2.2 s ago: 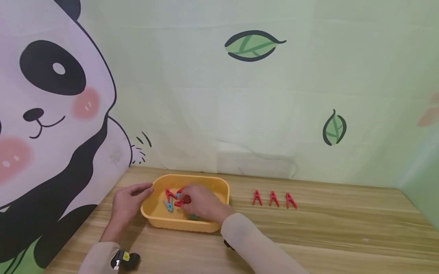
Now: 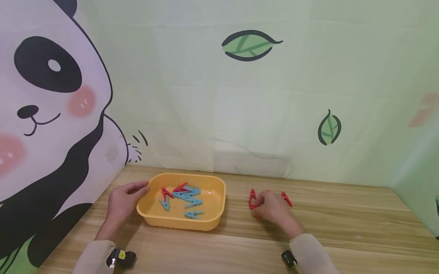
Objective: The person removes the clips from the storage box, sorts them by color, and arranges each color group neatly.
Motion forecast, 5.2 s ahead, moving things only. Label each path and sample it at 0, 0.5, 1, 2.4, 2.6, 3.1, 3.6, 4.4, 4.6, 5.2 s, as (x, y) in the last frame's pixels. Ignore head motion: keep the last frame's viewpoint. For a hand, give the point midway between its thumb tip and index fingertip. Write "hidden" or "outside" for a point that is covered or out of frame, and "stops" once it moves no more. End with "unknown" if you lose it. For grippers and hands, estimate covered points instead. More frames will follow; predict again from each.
right hand: (249, 205) (249, 205) (250, 203) (251, 197) (251, 193) (230, 180) (199, 183) (182, 185) (181, 186) (180, 190)

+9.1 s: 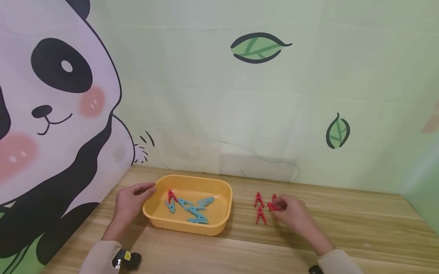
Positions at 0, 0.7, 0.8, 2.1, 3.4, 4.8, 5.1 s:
red plastic clip: (274, 207) (277, 215) (277, 215) stops
right hand: (266, 204) (271, 211) (271, 211) (271, 210) (215, 188) (174, 188) (173, 185)

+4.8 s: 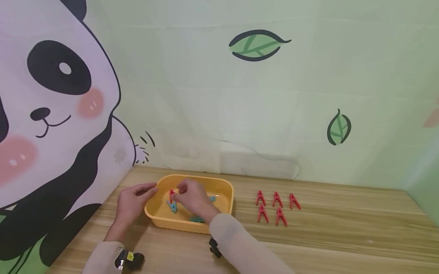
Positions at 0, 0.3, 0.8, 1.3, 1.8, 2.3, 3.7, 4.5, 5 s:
red plastic clip: (172, 196) (172, 196) (172, 195) (171, 199) (169, 200) (168, 197) (210, 184) (262, 192) (280, 200)
right hand: (176, 188) (174, 185) (172, 191) (173, 197) (176, 197) (175, 192) (215, 183) (262, 190) (279, 198)

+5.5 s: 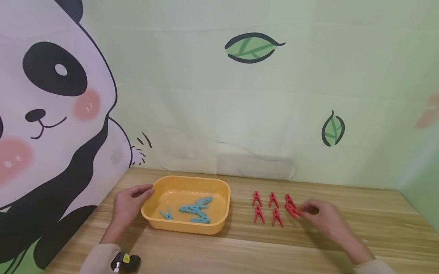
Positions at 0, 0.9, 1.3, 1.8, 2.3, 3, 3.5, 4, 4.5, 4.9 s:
red plastic clip: (293, 210) (297, 221) stops
right hand: (290, 206) (294, 218) (290, 218) (291, 213) (282, 206) (237, 196) (210, 198) (200, 206) (198, 210) (199, 209)

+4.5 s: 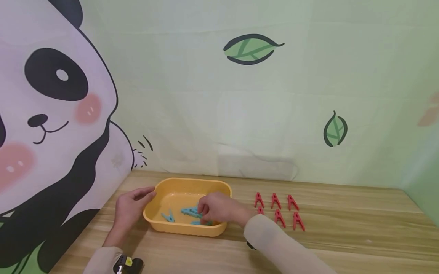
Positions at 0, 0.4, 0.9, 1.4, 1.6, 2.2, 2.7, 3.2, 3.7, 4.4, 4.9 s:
light blue plastic clip: (201, 216) (201, 216) (201, 216) (200, 217) (200, 216) (208, 204) (234, 212) (250, 226) (254, 239) stops
right hand: (200, 212) (201, 211) (200, 210) (200, 209) (200, 207) (209, 199) (232, 207) (244, 220) (248, 232) (251, 229) (250, 224)

